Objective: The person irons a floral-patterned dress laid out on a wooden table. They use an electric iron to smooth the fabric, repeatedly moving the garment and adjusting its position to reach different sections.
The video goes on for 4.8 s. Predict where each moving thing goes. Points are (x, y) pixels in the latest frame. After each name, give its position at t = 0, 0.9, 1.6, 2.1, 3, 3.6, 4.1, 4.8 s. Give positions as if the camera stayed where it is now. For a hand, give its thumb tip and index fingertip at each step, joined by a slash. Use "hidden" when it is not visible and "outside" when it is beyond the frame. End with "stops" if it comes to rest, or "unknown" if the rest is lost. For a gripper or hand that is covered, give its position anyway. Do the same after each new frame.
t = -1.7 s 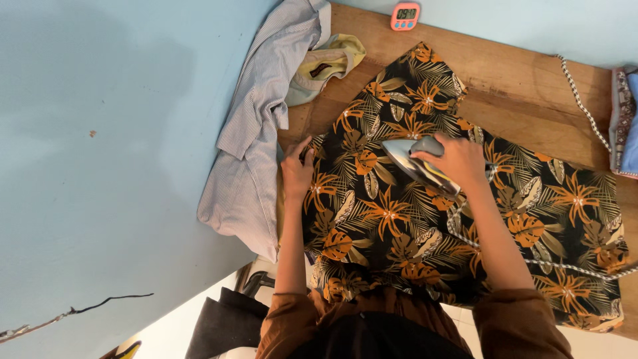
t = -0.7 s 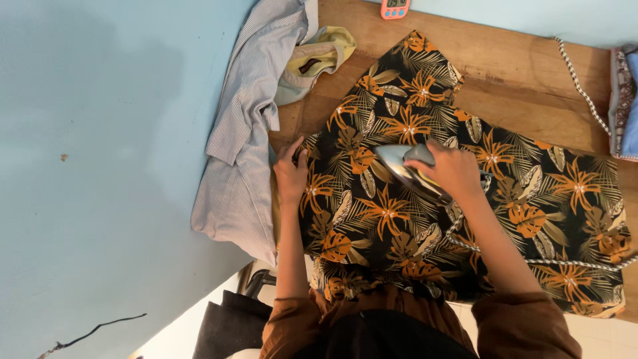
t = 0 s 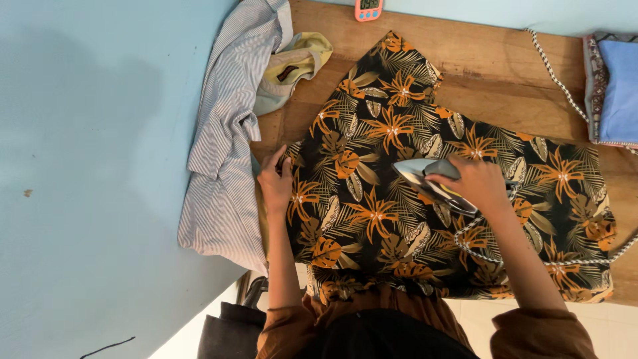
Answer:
blue-grey electric iron: (437, 182) (459, 186) (455, 156) (511, 158) (516, 160) (485, 181) (459, 194) (485, 187)
left hand: (288, 159)/(283, 145) (306, 162)/(303, 146) (384, 147)/(378, 125) stops
right hand: (428, 180)/(452, 164) (443, 181)/(461, 166) (437, 148)/(459, 131) (500, 145)/(523, 135) (503, 150)/(525, 139) (471, 180)/(491, 161) (445, 201)/(461, 181) (470, 184)/(491, 171)

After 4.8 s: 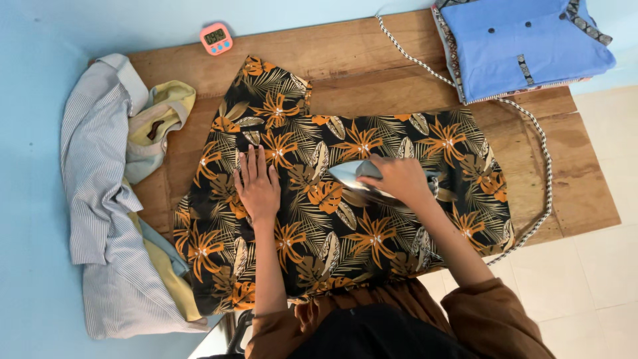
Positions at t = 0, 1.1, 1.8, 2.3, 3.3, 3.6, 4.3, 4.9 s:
blue-grey electric iron: (375, 179) (440, 134) (478, 136) (490, 132) (449, 159) (478, 152) (412, 176) (495, 154)
left hand: (271, 166)/(259, 147) (326, 143)/(316, 120) stops
right hand: (359, 181)/(377, 162) (426, 122)/(452, 113) (468, 122)/(498, 112) (481, 116)/(505, 102) (437, 141)/(467, 142) (470, 134)/(499, 132) (399, 165)/(427, 159) (488, 133)/(520, 130)

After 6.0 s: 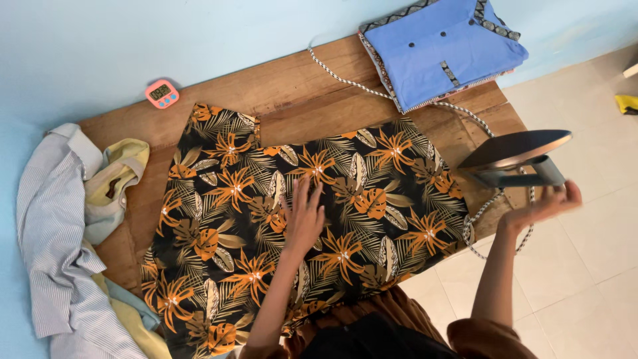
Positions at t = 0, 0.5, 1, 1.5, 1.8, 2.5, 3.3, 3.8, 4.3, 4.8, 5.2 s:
blue-grey electric iron: (513, 160) (513, 160) (513, 160) (513, 160) (513, 160) (513, 160) (525, 158) (365, 153) (218, 200) (214, 200) (209, 205)
black and orange floral dress: (294, 229) (298, 231) (300, 233) (296, 184) (290, 183) (289, 180) (287, 174) stops
left hand: (323, 206)/(319, 183) (252, 245)/(237, 225) (244, 232)/(236, 211) (233, 161)/(224, 143) (227, 185)/(206, 170) (193, 208)/(177, 192) (373, 227)/(377, 208) (196, 237)/(189, 221) (146, 215)/(111, 204) (139, 216)/(104, 203) (135, 215)/(101, 203)
right hand: (563, 193)/(567, 184) (348, 214)/(347, 185) (332, 213)/(333, 184) (313, 141)/(314, 116) (275, 176)/(273, 148) (369, 190)/(379, 166) (554, 173)/(576, 170) (364, 153)/(384, 143) (184, 203)/(192, 177) (184, 203)/(197, 181) (179, 211)/(188, 188)

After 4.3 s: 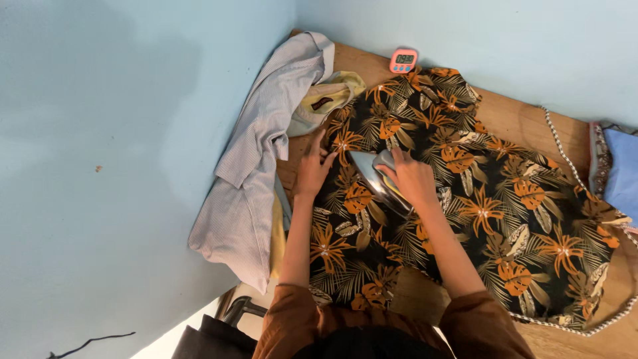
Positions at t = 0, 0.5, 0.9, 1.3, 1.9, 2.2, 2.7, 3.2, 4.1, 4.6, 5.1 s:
blue-grey electric iron: (384, 179) (377, 171) (372, 172) (362, 183) (373, 192) (385, 204) (400, 191) (404, 176) (393, 191) (415, 226) (449, 229)
right hand: (378, 167)/(397, 151) (375, 166)/(396, 156) (369, 170)/(388, 157) (361, 189)/(369, 170) (370, 190)/(388, 179) (385, 212)/(399, 194) (398, 189)/(419, 181) (398, 169)/(420, 165) (385, 196)/(400, 181) (408, 237)/(419, 219) (439, 230)/(457, 222)

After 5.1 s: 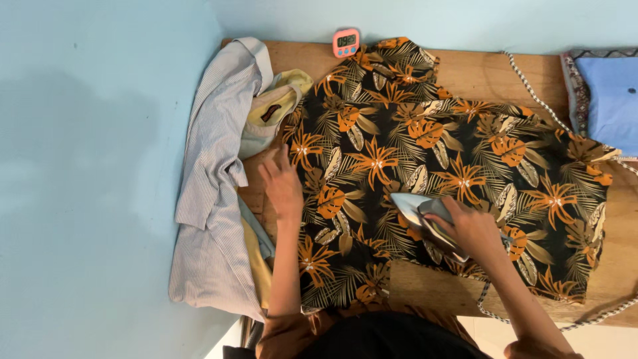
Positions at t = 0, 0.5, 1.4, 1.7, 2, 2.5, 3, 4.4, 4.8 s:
blue-grey electric iron: (433, 221) (431, 203) (475, 199) (461, 193) (471, 194) (472, 193) (481, 213) (468, 230) (501, 234)
left hand: (296, 164)/(287, 143) (359, 161)/(359, 139) (360, 159)/(361, 138) (360, 160)/(361, 137) (360, 160)/(361, 138) (359, 158)/(361, 136) stops
right hand: (428, 218)/(446, 204) (428, 194)/(446, 182) (469, 180)/(494, 189) (447, 167)/(464, 178) (458, 169)/(479, 180) (458, 175)/(473, 176) (466, 197)/(484, 199) (443, 218)/(467, 224) (478, 216)/(503, 214)

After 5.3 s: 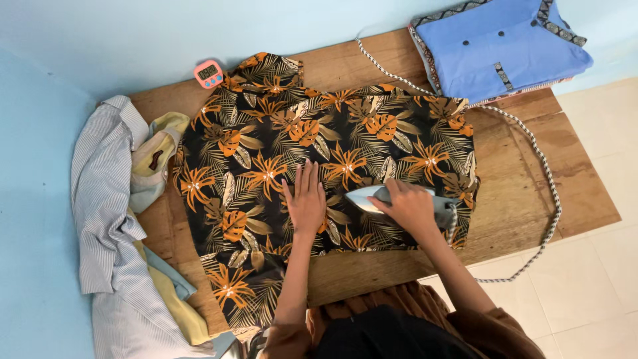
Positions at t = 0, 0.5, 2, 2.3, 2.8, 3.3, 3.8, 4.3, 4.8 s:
blue-grey electric iron: (395, 202) (384, 188) (458, 173) (460, 180) (384, 190) (436, 195) (430, 208) (499, 173) (557, 174)
left hand: (319, 183)/(314, 164) (314, 178)/(299, 159) (316, 177)/(299, 156) (315, 177)/(299, 157) (314, 179)/(299, 159) (313, 180)/(299, 160) (313, 180)/(298, 160) (327, 177)/(309, 157) (443, 206)/(443, 178)
right hand: (369, 196)/(391, 187) (362, 194)/(379, 175) (437, 165)/(454, 152) (439, 177)/(451, 161) (362, 198)/(371, 179) (414, 195)/(429, 182) (405, 208)/(421, 197) (511, 167)/(524, 162) (613, 193)/(604, 191)

